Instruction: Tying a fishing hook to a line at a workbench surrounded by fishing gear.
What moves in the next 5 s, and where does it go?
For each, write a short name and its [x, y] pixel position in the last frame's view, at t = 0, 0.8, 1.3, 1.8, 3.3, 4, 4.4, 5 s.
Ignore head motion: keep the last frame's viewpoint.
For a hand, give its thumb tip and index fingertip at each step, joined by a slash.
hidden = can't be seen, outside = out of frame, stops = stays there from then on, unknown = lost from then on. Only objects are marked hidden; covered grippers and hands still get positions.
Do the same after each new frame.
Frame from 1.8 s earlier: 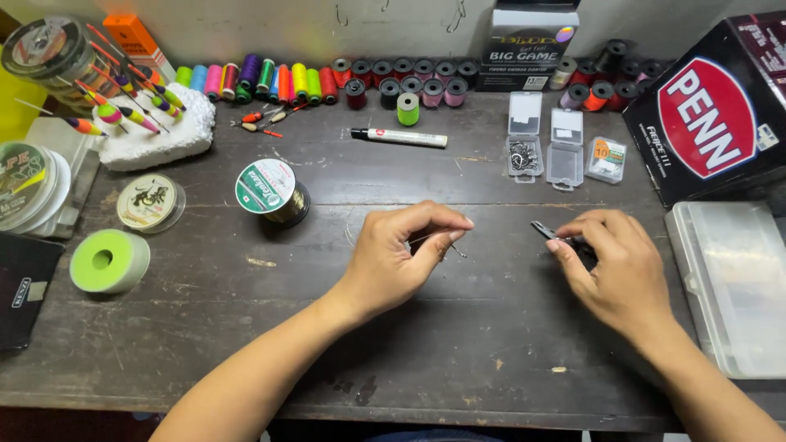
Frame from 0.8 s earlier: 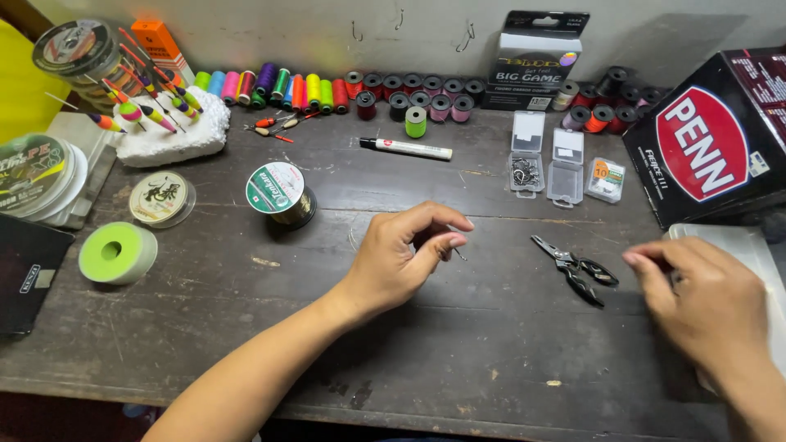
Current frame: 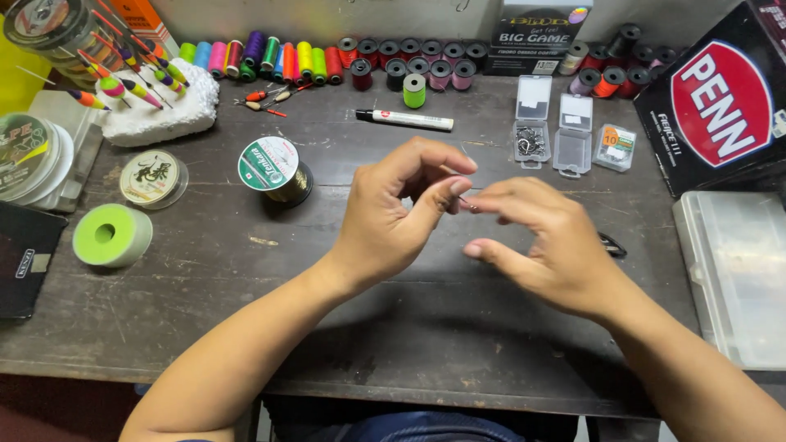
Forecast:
fishing hook with clear line: [459, 204] [510, 268] [505, 249] [509, 255] [497, 256] stops
left hand: [465, 182]/[466, 173] [499, 280]/[499, 273] [448, 339]/[482, 357] [468, 223]/[467, 222] [401, 210]/[389, 209] [373, 155]/[385, 93] [534, 210]/[550, 130] [500, 192]/[505, 197]
right hand: [468, 249]/[462, 206] [510, 228]/[505, 229] [528, 220]/[522, 215] [541, 216]/[534, 215] [645, 158]/[637, 164] [546, 156]/[547, 166] [520, 158]/[514, 166] [569, 150]/[562, 161]

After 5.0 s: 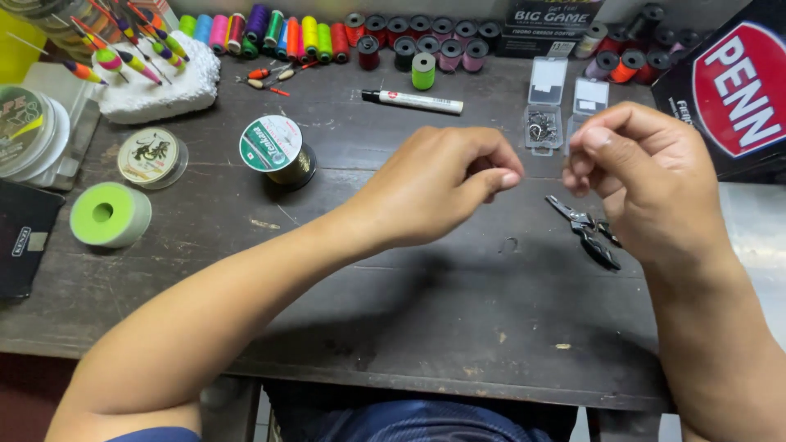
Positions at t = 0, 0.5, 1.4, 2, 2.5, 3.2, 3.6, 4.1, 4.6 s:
fishing hook with clear line: [508, 244] [473, 230] [466, 228] stops
left hand: [511, 177]/[516, 183] [488, 159]/[483, 174] [468, 149]/[467, 178] [481, 164]/[480, 185] [482, 159]/[494, 179] [493, 189]/[498, 190] [494, 193]/[495, 194] [483, 183]/[481, 197] [486, 169]/[490, 194]
right hand: [586, 134]/[577, 147] [605, 134]/[604, 142] [622, 114]/[616, 121] [489, 181]/[489, 145] [510, 161]/[508, 172] [515, 159]/[511, 168] [524, 156]/[510, 172] [495, 195]/[483, 152] [508, 167]/[495, 180]

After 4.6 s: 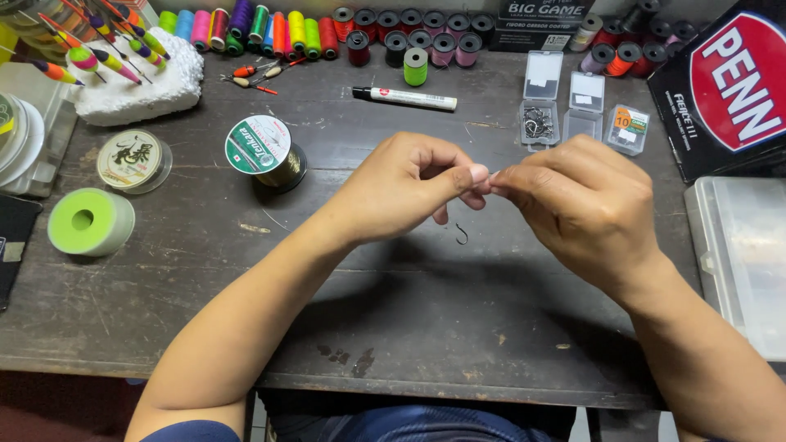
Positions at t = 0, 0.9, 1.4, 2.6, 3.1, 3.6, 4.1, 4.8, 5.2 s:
fishing hook with clear line: [462, 233] [461, 236] [461, 238] [460, 235] [461, 237] [461, 231] [461, 233] [464, 167] [478, 176]
left hand: [485, 171]/[489, 196] [466, 189]/[462, 198] [464, 185]/[458, 195] [474, 190]/[464, 202] [469, 188]/[480, 194] [479, 186]/[493, 186] [497, 185]/[496, 184] [464, 152]/[463, 162] [477, 168]/[475, 173]
right hand: [507, 169]/[494, 182] [589, 120]/[605, 120] [619, 97]/[630, 105] [473, 203]/[471, 166] [493, 178]/[498, 180] [519, 159]/[520, 158] [498, 186]/[497, 187] [607, 120]/[615, 124] [526, 191]/[534, 158]

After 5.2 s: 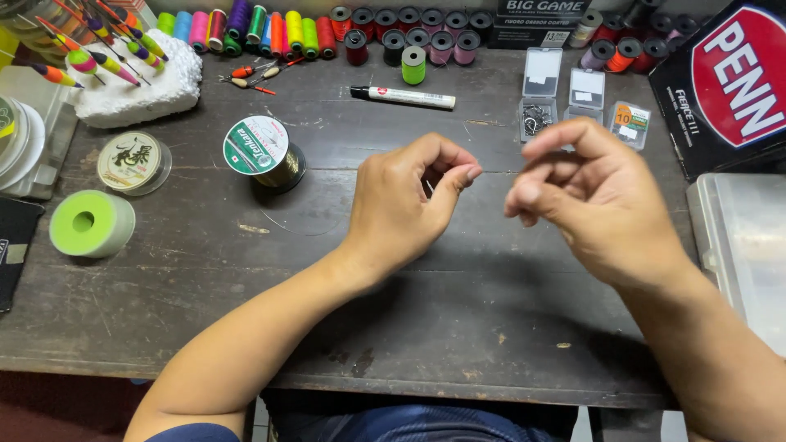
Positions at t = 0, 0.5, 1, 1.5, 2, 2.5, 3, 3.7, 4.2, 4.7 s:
fishing hook with clear line: [473, 176] [492, 190] [491, 180] [486, 178] [485, 181] [481, 181] stops
left hand: [472, 167]/[470, 172] [483, 184]/[478, 189] [483, 180]/[478, 185] [478, 174]/[469, 183] [477, 176]/[469, 184] [474, 181]/[463, 189] [468, 179]/[461, 184] stops
right hand: [521, 190]/[530, 157] [503, 189]/[496, 154] [505, 187]/[511, 180] [582, 137]/[582, 139] [619, 115]/[622, 128] [487, 201]/[489, 162] [532, 156]/[503, 173] [507, 173]/[504, 166] [563, 136]/[573, 141] [508, 204]/[528, 162]

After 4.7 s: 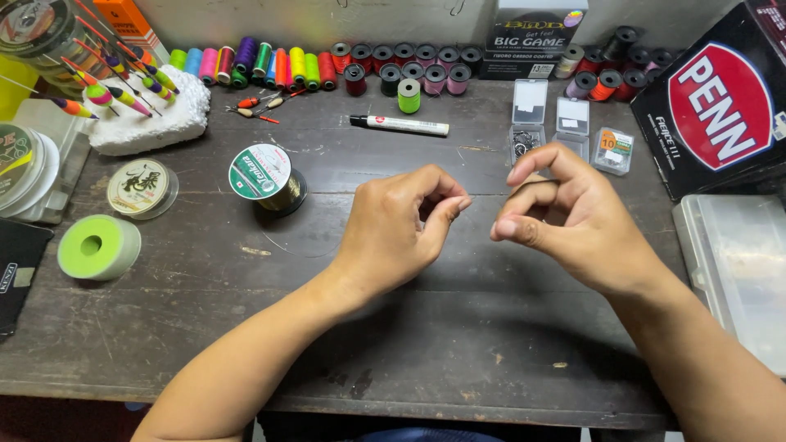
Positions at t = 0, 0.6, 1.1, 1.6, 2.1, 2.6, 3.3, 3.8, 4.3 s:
fishing hook with clear line: [470, 200] [440, 223] [473, 202] [474, 206] [480, 215] [476, 206] [470, 195] stops
left hand: [463, 200]/[455, 206] [443, 185]/[439, 189] [462, 200]/[456, 204] [461, 203]/[457, 206] [469, 207]/[468, 217] [470, 204]/[459, 211] [464, 197]/[459, 197] [459, 198]/[470, 184] [448, 199]/[464, 196]
right hand: [500, 225]/[517, 187] [512, 226]/[535, 203] [489, 217]/[521, 204] [491, 215]/[521, 204] [487, 215]/[488, 176] [515, 189]/[517, 187] [638, 164]/[653, 136] [684, 170]/[693, 154] [587, 174]/[597, 154]

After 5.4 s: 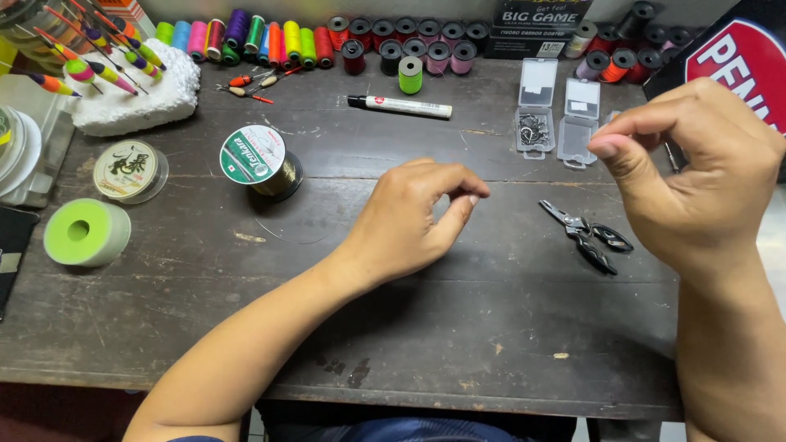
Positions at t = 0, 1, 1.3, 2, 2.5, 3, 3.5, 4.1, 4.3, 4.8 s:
fishing hook with clear line: [481, 195] [462, 156] [444, 134] [415, 149] [393, 142] [408, 151] [452, 195] [481, 195] [480, 195] [478, 179]
left hand: [467, 201]/[483, 197] [454, 145]/[464, 140] [429, 134]/[444, 134] [402, 149]/[404, 149] [372, 147]/[379, 152] [392, 152]/[395, 161] [444, 199]/[447, 201] [472, 198]/[475, 199] [472, 197]/[474, 198] [463, 179]/[466, 178]
right hand: [592, 130]/[609, 141] [474, 192]/[469, 202] [551, 138]/[536, 159] [552, 136]/[555, 140] [572, 140]/[584, 155] [552, 163]/[553, 171] [511, 168]/[514, 179] [486, 192]/[484, 200] [484, 194]/[480, 199] [494, 181]/[492, 180]

